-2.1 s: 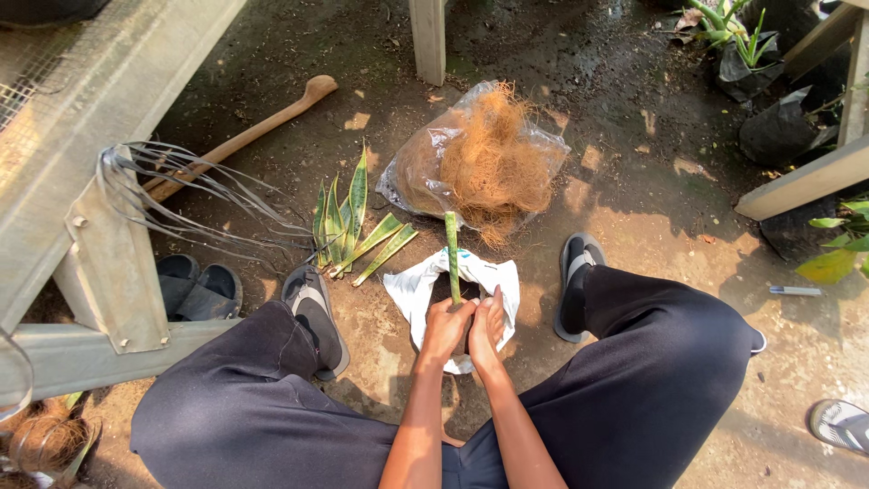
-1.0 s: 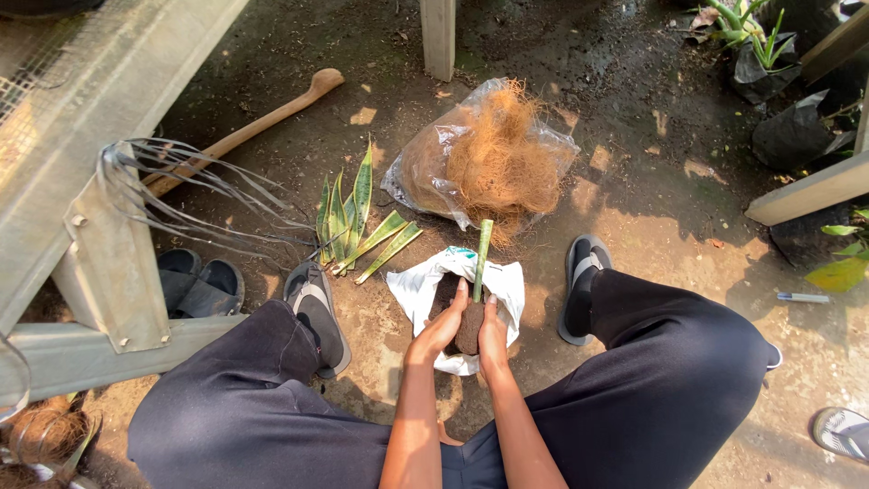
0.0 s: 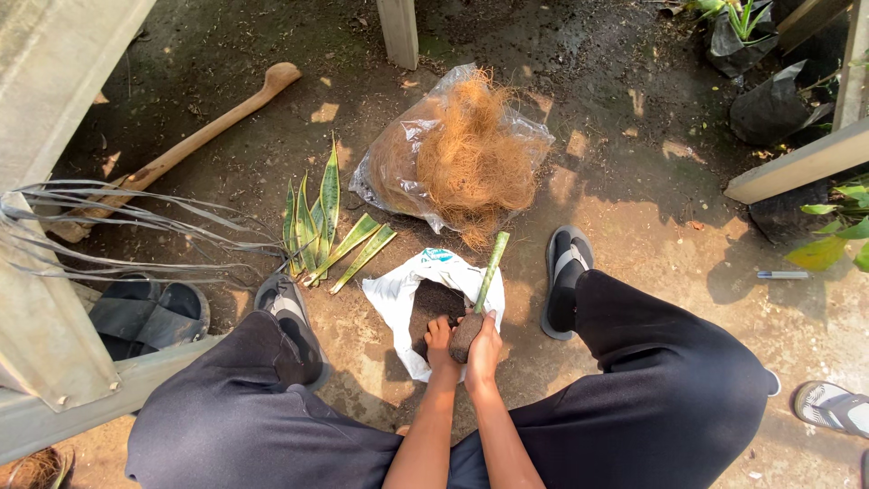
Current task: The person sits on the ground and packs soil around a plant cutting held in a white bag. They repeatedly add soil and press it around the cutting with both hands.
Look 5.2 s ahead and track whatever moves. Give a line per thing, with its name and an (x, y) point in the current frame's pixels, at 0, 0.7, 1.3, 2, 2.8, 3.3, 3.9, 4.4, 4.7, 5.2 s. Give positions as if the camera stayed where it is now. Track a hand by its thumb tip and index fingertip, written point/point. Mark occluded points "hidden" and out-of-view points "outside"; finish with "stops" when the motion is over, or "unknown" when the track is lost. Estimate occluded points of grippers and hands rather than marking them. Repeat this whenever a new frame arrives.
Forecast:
left hand: (470, 329)/(449, 301) (449, 311)/(446, 300) (419, 288)/(416, 282) (448, 283)/(456, 281) (450, 300)/(451, 287) (443, 291)/(446, 272) (457, 294)/(454, 287) (440, 275)/(444, 274) (434, 277)/(440, 281) (419, 299)/(400, 278)

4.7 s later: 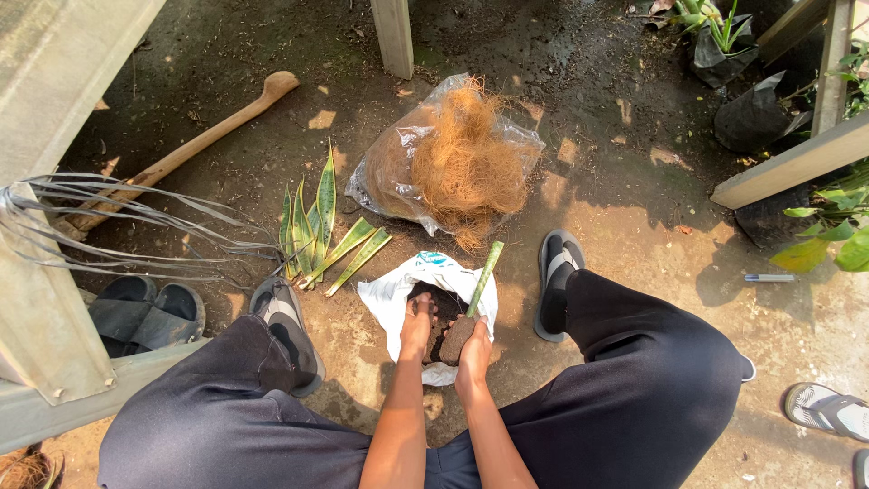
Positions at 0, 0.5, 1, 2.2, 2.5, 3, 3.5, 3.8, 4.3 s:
left hand: (428, 281)/(435, 286) (414, 303)/(395, 283) (418, 308)/(393, 277) (446, 320)/(395, 306) (443, 316)/(395, 299) (448, 317)/(399, 291) (444, 302)/(415, 296) (425, 282)/(439, 292) (424, 287)/(443, 281)

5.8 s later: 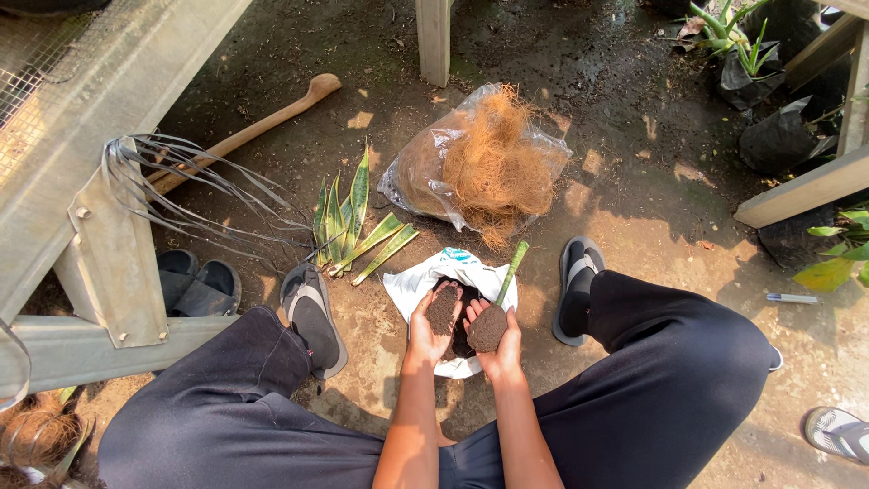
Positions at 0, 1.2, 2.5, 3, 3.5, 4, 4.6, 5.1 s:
green plant cutting with soil ball: (494, 311) (484, 312) (473, 306) (473, 312) (472, 309) (463, 312) stops
left hand: (429, 279)/(449, 268) (472, 305)/(480, 296) (465, 299)/(472, 286) (464, 306)/(467, 291) (444, 292)/(453, 274) (444, 286)/(459, 303) (437, 279)/(457, 282) (445, 281)/(462, 300)
right hand: (513, 305)/(480, 294) (498, 305)/(477, 303) (481, 295)/(464, 291) (479, 302)/(461, 302) (481, 297)/(462, 297) (472, 304)/(451, 308) (484, 293)/(471, 289) (478, 300)/(464, 299)

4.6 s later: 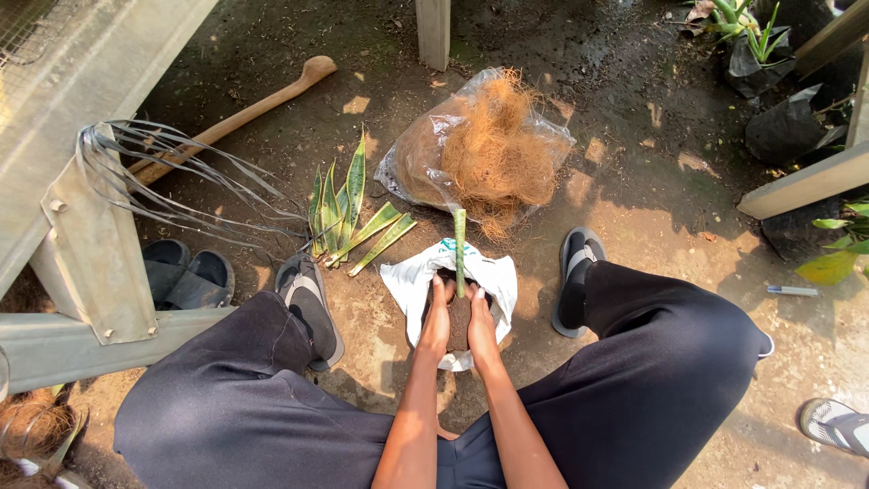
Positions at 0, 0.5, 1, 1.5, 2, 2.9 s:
left hand: (435, 270)/(455, 273) (443, 272)/(460, 290) (435, 271)/(479, 291) (434, 270)/(449, 280) (441, 273)/(472, 300) (487, 290)/(488, 299)
right hand: (482, 285)/(469, 279) (476, 291)/(461, 290) (490, 286)/(470, 286) (487, 287)/(470, 282) (476, 288)/(453, 287) (481, 291)/(459, 287)

